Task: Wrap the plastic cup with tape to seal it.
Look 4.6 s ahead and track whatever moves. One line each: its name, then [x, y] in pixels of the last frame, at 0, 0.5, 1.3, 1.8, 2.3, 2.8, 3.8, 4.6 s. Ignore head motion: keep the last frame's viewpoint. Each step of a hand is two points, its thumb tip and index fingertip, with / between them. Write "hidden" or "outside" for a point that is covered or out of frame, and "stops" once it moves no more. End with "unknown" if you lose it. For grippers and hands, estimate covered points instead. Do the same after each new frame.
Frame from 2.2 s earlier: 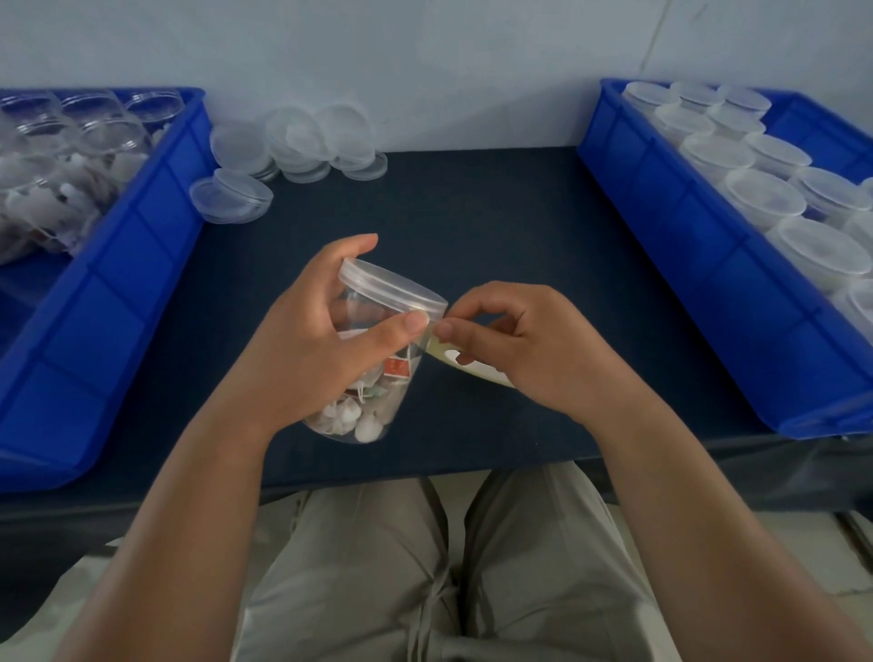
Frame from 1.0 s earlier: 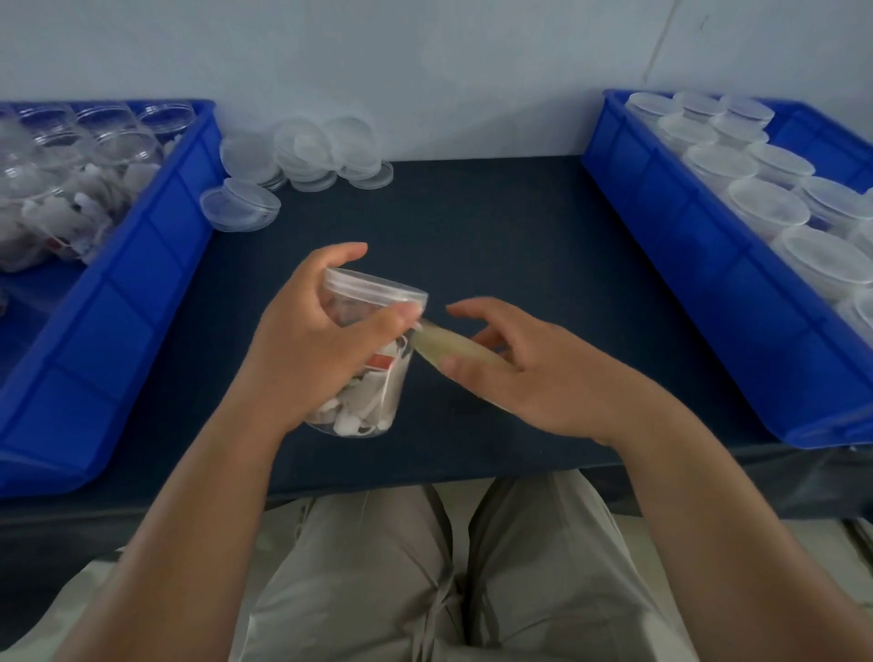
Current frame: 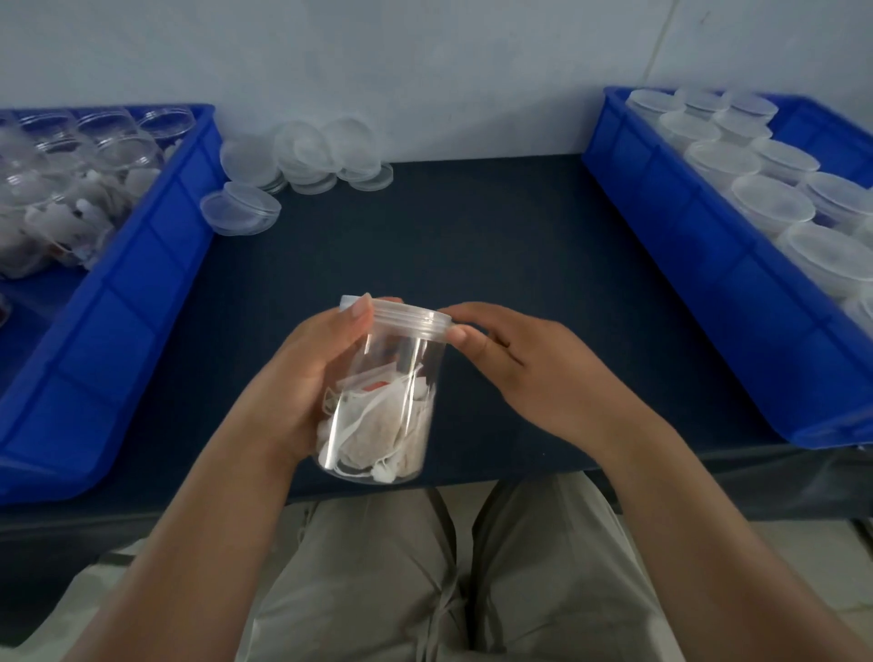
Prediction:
clear plastic cup of tea bags: [385, 392] [400, 377] [367, 392] [385, 377] [351, 391] [373, 415] [354, 404] [355, 408]
yellowish tape roll: [491, 341] [482, 332] [498, 333] [485, 346] [501, 314] [474, 333] [475, 335] [516, 306]
left hand: [380, 303]/[413, 319] [385, 294]/[383, 266] [341, 302]/[372, 311] [374, 293]/[394, 299] [374, 323]/[364, 283] [366, 327]/[417, 331] [377, 344]/[368, 310] [379, 364]/[375, 313]
right hand: [455, 320]/[434, 315] [447, 312]/[440, 313] [463, 336]/[437, 292] [441, 326]/[431, 321] [455, 347]/[440, 328] [434, 337]/[414, 322] [437, 359]/[423, 358] [437, 314]/[435, 323]

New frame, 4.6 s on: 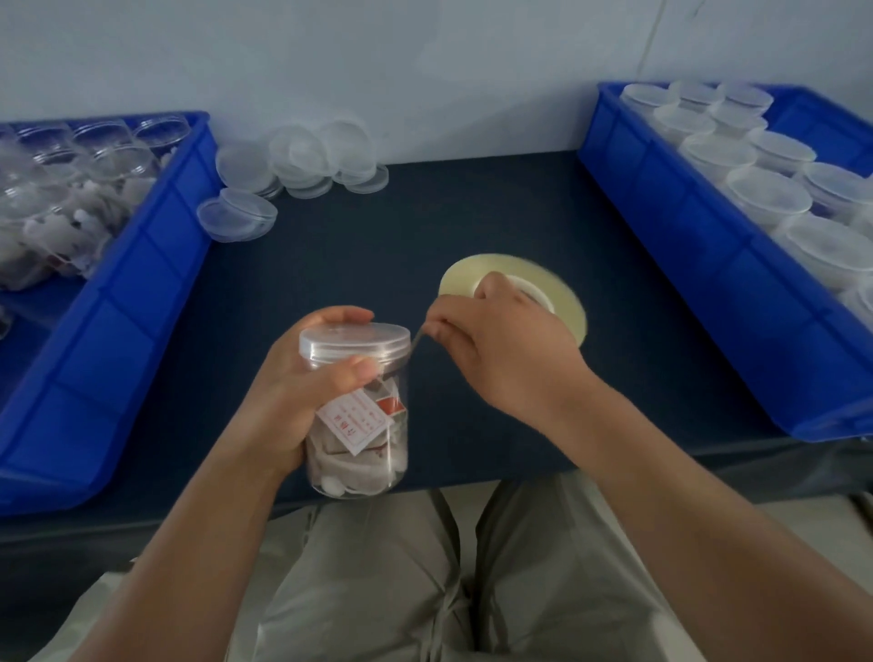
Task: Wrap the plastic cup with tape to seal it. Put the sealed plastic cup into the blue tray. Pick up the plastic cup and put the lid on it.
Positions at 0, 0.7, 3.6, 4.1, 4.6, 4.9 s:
clear plastic cup of tea bags: [356, 411] [344, 428] [837, 148] stops
yellowish tape roll: [513, 306] [560, 319] [552, 321] stops
clear plastic cup of tea bags: [65, 232] [65, 232] [65, 232] [65, 232] [35, 231] [39, 229]
left hand: [373, 368]/[369, 317] [343, 379]/[349, 308] unknown
right hand: [432, 316]/[430, 325] [503, 346]/[496, 335] [820, 25]/[843, 27] [396, 290]/[453, 322] [366, 385]/[409, 412] [371, 380]/[412, 408]

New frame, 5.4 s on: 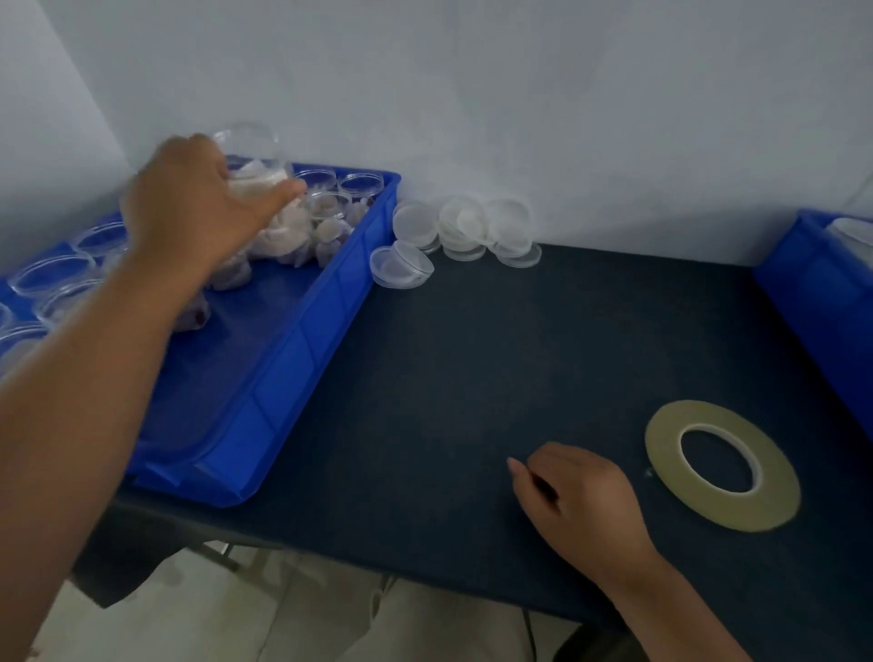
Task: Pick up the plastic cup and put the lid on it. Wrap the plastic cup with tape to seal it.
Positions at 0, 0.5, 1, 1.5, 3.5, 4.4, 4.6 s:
clear plastic cup of tea bags: [256, 184] [451, 401] [461, 397] [490, 416] [614, 549] [612, 509] [632, 472]
translucent round plastic lid: [412, 259] [412, 259] [451, 232] [441, 339] [647, 524] [629, 489] [632, 448]
left hand: [304, 177]/[226, 194] [481, 451]/[453, 359] [474, 463]/[454, 339] [433, 329]/[429, 285] [754, 638]/[692, 465] [703, 564]/[701, 430] [727, 542]/[650, 385]
right hand: [516, 457]/[546, 496] [423, 304]/[410, 279] [465, 268]/[465, 255] [522, 388]/[480, 329] [561, 586]/[591, 495] [554, 548]/[612, 446] [552, 507]/[616, 425]

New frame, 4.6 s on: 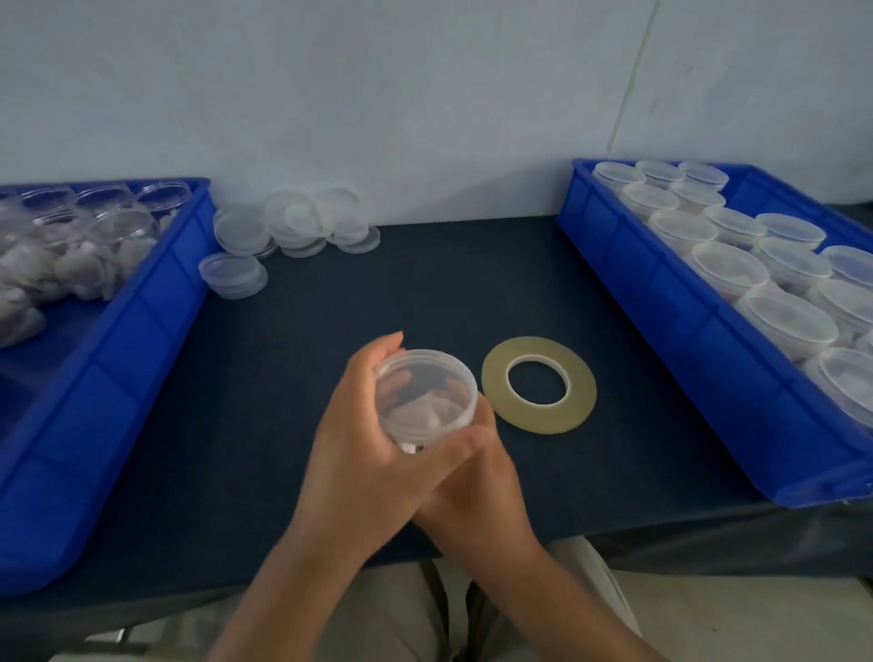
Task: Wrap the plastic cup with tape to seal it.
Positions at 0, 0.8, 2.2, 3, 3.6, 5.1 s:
yellowish tape roll: [539, 385] [527, 391] [498, 422] [464, 391] [460, 391] [455, 412]
clear plastic cup of tea bags: [427, 412] [377, 397] [377, 397] [384, 424] [389, 442] [375, 466]
translucent round plastic lid: [424, 392] [374, 377] [374, 377] [378, 369] [384, 381] [375, 403]
left hand: [483, 445]/[414, 333] [415, 440]/[347, 315] [422, 458]/[430, 440] [382, 378]/[345, 330] [380, 372]/[377, 366] [392, 397]/[373, 386]
right hand: [369, 465]/[415, 376] [503, 407]/[519, 404] [465, 456]/[450, 435] [446, 392]/[428, 409] [429, 390]/[420, 407] [439, 417]/[420, 417]

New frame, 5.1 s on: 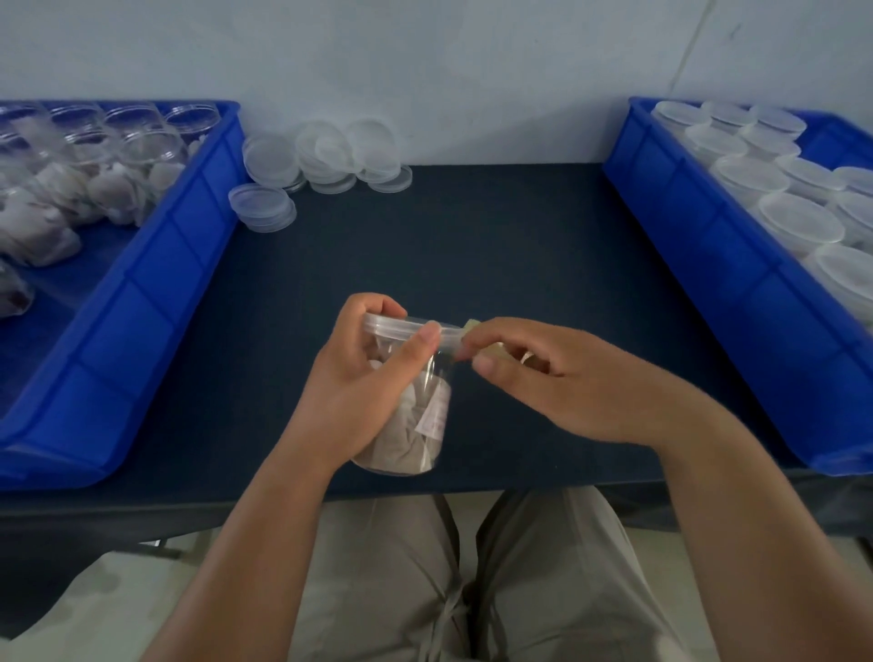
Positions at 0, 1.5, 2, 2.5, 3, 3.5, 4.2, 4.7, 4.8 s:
yellowish tape roll: [494, 347] [498, 357] [503, 341] [507, 349] [497, 349] [502, 331] [497, 359] [494, 364] [505, 351]
clear plastic cup of tea bags: [408, 396] [414, 373] [408, 385] [417, 414] [420, 393] [402, 410] [417, 400] [395, 398] [384, 394]
translucent round plastic lid: [412, 332] [420, 321] [412, 315] [439, 339] [425, 328] [413, 336] [423, 336] [402, 323] [393, 318]
left hand: [430, 326]/[408, 317] [429, 305]/[418, 289] [433, 301]/[401, 292] [418, 313]/[453, 334] [469, 343]/[409, 287] [406, 314]/[423, 333] [453, 342]/[406, 282] [420, 311]/[388, 266] [401, 302]/[378, 263]
right hand: [478, 349]/[456, 351] [460, 347]/[455, 338] [483, 346]/[474, 323] [473, 353]/[449, 343] [456, 348]/[451, 339] [482, 345]/[461, 322] [450, 345]/[435, 337] [484, 366]/[459, 317] [495, 351]/[466, 323]

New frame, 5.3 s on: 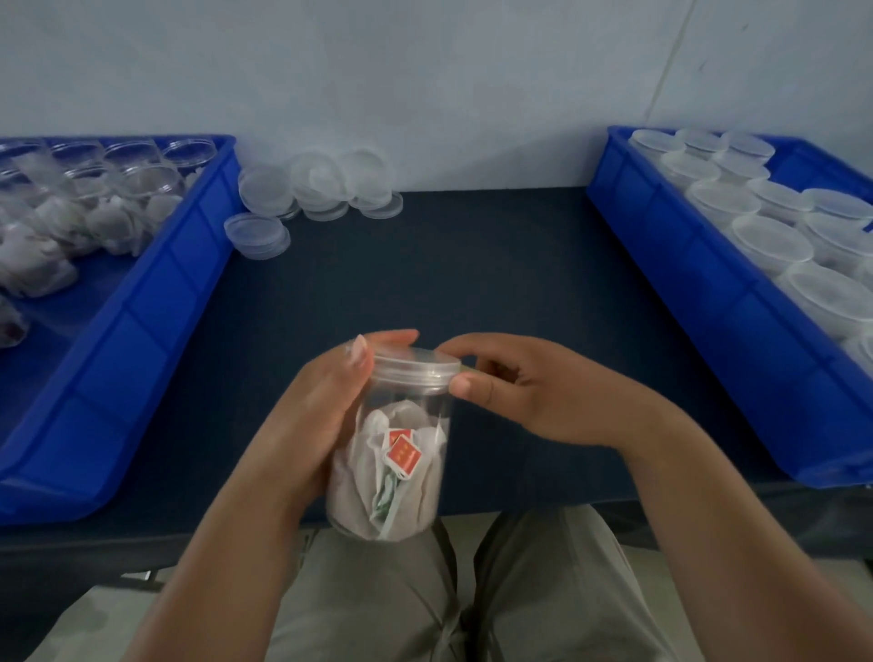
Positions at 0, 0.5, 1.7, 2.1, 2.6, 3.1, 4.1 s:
yellowish tape roll: [482, 375] [475, 374] hidden [468, 383] [471, 378] [521, 318] [522, 363]
clear plastic cup of tea bags: [394, 445] [405, 415] [398, 432] [386, 424] [386, 410] [372, 426] [391, 436]
translucent round plastic lid: [408, 364] [398, 355] [393, 357] [387, 373] [388, 366] [372, 371] [382, 369]
left hand: [379, 330]/[414, 335] [445, 377]/[376, 297] [387, 343]/[405, 328] [422, 399]/[378, 303] [438, 408]/[396, 304] [401, 413]/[375, 329] [414, 398]/[376, 280]
right hand: [445, 367]/[424, 362] [427, 373]/[426, 358] [453, 348]/[435, 351] [442, 389]/[433, 375] [457, 395]/[440, 403] [498, 335]/[486, 339] [406, 395]/[405, 309]

